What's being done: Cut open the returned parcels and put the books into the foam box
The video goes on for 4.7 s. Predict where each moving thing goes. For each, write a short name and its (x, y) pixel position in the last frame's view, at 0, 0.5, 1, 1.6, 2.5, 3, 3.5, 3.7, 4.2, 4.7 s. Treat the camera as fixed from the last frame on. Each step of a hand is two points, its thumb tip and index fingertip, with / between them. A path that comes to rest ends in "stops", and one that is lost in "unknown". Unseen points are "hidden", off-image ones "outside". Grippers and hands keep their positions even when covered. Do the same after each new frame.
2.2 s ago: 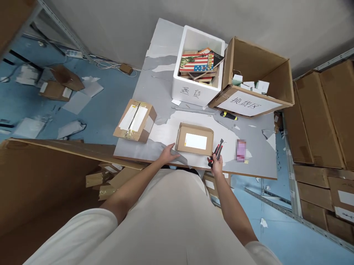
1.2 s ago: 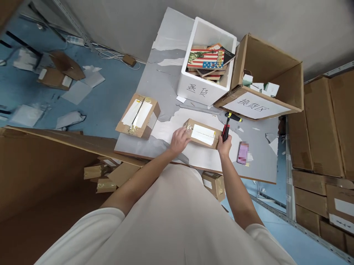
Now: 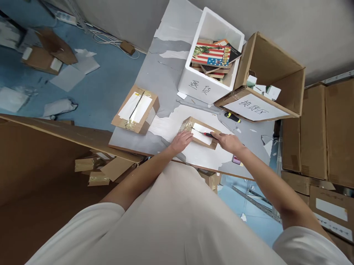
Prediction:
red and black utility knife: (209, 135) (238, 154) (230, 154) (227, 153) (228, 144) (222, 131) (216, 157) (215, 152) (225, 131) (221, 144)
left hand: (190, 139)/(194, 140) (190, 138)/(195, 140) (195, 145)/(202, 125) (194, 143)/(202, 122) (194, 129)/(195, 124) (191, 146)/(187, 139) (204, 124)/(203, 114) (205, 128)/(202, 119) (197, 137)/(194, 113) (192, 145)/(196, 121)
right hand: (217, 141)/(212, 134) (242, 159)/(237, 151) (228, 158)/(228, 150) (227, 157)/(226, 148) (225, 144)/(222, 143) (219, 133)/(216, 132) (215, 158)/(212, 158) (214, 155)/(211, 154) (220, 134)/(218, 133) (220, 147)/(219, 141)

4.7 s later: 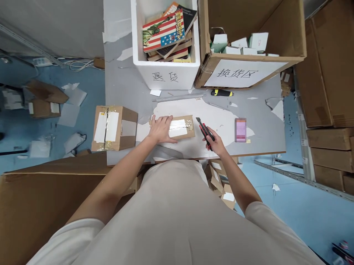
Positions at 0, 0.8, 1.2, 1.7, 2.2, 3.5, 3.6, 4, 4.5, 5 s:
small taped cardboard parcel: (174, 127) (174, 130) (176, 131) (172, 129) (173, 132) (172, 128) (171, 123) (172, 129) (172, 134) (174, 132)
red and black utility knife: (205, 132) (208, 145) (219, 145) (216, 139) (202, 157) stops
left hand: (177, 142)/(173, 116) (176, 143)/(174, 118) (177, 142)/(174, 118) (165, 145)/(168, 136) (165, 147)/(170, 139) (156, 141)/(155, 123) (157, 142)/(156, 124) (157, 144)/(156, 127) (154, 139)/(156, 129) (165, 145)/(158, 134)
right hand: (206, 136)/(206, 127) (210, 150)/(206, 139) (217, 147)/(218, 139) (213, 142)/(216, 133) (183, 132)/(182, 119) (186, 133)/(184, 121) (187, 134)/(185, 124) (191, 143)/(187, 142) (184, 146)/(182, 144) (194, 137)/(194, 137)

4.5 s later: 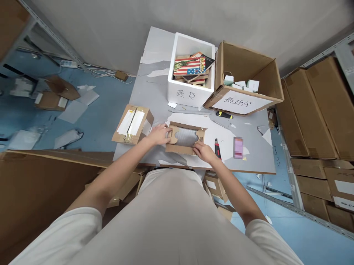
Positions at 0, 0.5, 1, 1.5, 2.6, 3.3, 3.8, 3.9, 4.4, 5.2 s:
small taped cardboard parcel: (185, 138) (189, 136) (183, 138) (182, 137) hidden (228, 143) stops
white protective wrapping: (186, 136) (186, 136) (179, 133) (176, 135) (307, 160) (201, 143) (153, 150) (155, 147) (174, 149) (174, 149)
black crossword book: hidden hidden hidden hidden (276, 125) (222, 144) (225, 141) (225, 141) (215, 140) (217, 164)
left hand: (170, 140)/(172, 132) (179, 146)/(173, 136) (177, 151)/(168, 131) (179, 150)/(168, 131) (238, 141)/(225, 137) (188, 144)/(184, 144) (140, 155)/(140, 145) (149, 155)/(148, 145) (195, 158)/(193, 146) (200, 165)/(205, 162)
right hand: (194, 150)/(191, 149) (203, 143)/(202, 144) (194, 136)/(189, 129) (192, 137)/(188, 136) (285, 135)/(285, 122) (231, 152)/(226, 145) (230, 152)/(228, 144) (228, 151)/(226, 144) (224, 150)/(218, 143) (235, 145)/(228, 136)

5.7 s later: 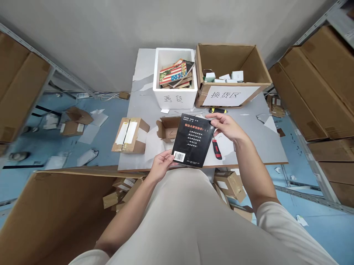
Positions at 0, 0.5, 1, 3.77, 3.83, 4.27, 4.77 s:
small taped cardboard parcel: (169, 129) (169, 129) (169, 129) (182, 129) (185, 130) (242, 186) (260, 227)
white protective wrapping: (152, 147) (152, 147) (152, 147) (158, 140) (161, 140) (202, 158) (227, 183)
black crossword book: (193, 141) (196, 140) (198, 158) (172, 74) stops
left hand: (175, 156)/(177, 150) (177, 156)/(180, 149) (185, 159)/(190, 156) (165, 139)/(166, 138) (168, 141)/(169, 140) (219, 177)/(216, 174) (245, 191)/(244, 185)
right hand: (209, 122)/(205, 118) (213, 120)/(209, 116) (202, 129)/(198, 116) (197, 142)/(200, 136) (200, 146)/(204, 138) (250, 216)/(252, 214) (266, 236)/(261, 229)

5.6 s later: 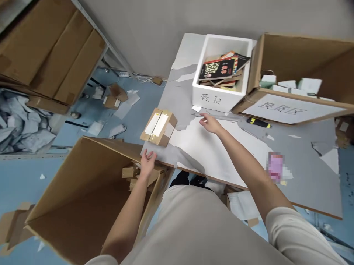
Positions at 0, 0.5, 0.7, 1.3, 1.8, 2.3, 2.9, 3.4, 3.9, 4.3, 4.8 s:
small taped cardboard parcel: (159, 127) (159, 127) (159, 127) (191, 136) (215, 148) (213, 147) (214, 150) (212, 152) (213, 151) (216, 153) (214, 153)
left hand: (156, 153)/(147, 149) (157, 143)/(150, 141) (157, 142)/(150, 140) (177, 146)/(173, 137) (197, 149)/(195, 139) (198, 154)/(194, 142) (196, 148)/(197, 147) (191, 156)/(193, 150) (196, 160)/(196, 153) (200, 153)/(199, 147) (196, 160)/(197, 148)
right hand: (199, 123)/(199, 116) (169, 118)/(170, 114) (172, 120)/(172, 116) (209, 142)/(212, 141) (228, 163)/(231, 164) (224, 165)/(228, 158) (233, 160)/(232, 157) (233, 165)/(231, 161) (227, 168)/(228, 161) (235, 157)/(232, 158) (229, 169)/(231, 158)

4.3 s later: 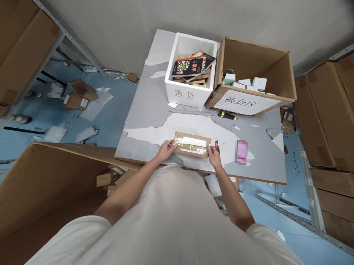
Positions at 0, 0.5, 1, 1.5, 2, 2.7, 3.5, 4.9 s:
red and black utility knife: (217, 148) (217, 148) (217, 148) (217, 148) (217, 148) (217, 150) (217, 135) (199, 135)
small taped cardboard parcel: (192, 145) (191, 146) (190, 147) (188, 147) (188, 143) (193, 136) stops
left hand: (177, 146)/(176, 141) (173, 154)/(174, 142) (173, 145)/(174, 142) (170, 146)/(172, 142) (174, 154)/(174, 150) (177, 136)/(175, 130) (186, 149)/(189, 138) (185, 152)/(188, 139)
right hand: (208, 147)/(206, 148) (204, 158)/(205, 149) (206, 151)/(204, 149) (207, 152)/(204, 149) (202, 159)/(202, 150) (214, 153)/(218, 148) (222, 140)/(217, 131) (210, 138)/(198, 134)

